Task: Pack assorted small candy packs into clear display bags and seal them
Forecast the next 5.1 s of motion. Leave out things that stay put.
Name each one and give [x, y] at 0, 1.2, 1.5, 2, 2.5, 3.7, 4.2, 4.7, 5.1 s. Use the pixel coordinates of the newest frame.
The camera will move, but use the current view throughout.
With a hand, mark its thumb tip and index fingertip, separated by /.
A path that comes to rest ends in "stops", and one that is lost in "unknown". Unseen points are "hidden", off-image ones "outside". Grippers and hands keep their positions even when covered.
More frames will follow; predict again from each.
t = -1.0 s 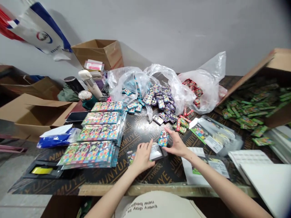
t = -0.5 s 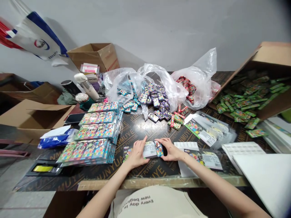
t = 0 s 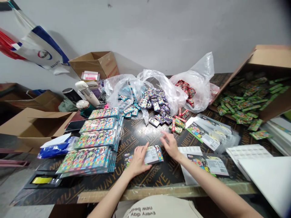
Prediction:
purple candy pack: [160, 119] [162, 147] [163, 148] [161, 158] hidden hidden hidden hidden hidden
red candy pack: hidden [174, 125] [174, 125] [174, 125] [174, 125] [158, 152] [162, 155] [160, 154] [159, 154]
green candy pack: [177, 129] [177, 129] [177, 129] [177, 129] [177, 129] [177, 129] [177, 129] [177, 129] [170, 134]
clear printed display bag: [144, 157] [140, 162] [142, 161] [141, 159] [142, 159] [141, 160] [141, 160] stops
left hand: [150, 166]/[150, 144] [151, 169]/[157, 149] [150, 167]/[151, 145] [150, 167]/[151, 144] [150, 165]/[150, 143] [159, 150]/[160, 150] [152, 167]/[150, 143] [152, 166]/[150, 143] [153, 167]/[164, 153]
right hand: [163, 141]/[161, 133] [164, 148]/[160, 137] [167, 156]/[161, 138] [166, 166]/[156, 148] [161, 158]/[160, 144] [162, 162]/[156, 142] [165, 163]/[161, 146] [167, 147]/[167, 136] [173, 132]/[174, 135]

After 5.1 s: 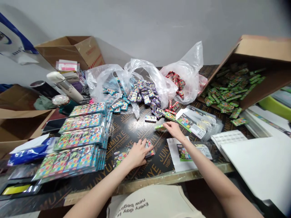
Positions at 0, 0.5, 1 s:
green candy pack: [160, 127] [157, 133] [152, 148]
left hand: [144, 160]/[154, 146] [144, 158]/[150, 138] [146, 159]/[143, 136]
right hand: [163, 125]/[164, 127] [156, 139]/[157, 124] [154, 160]/[147, 140]

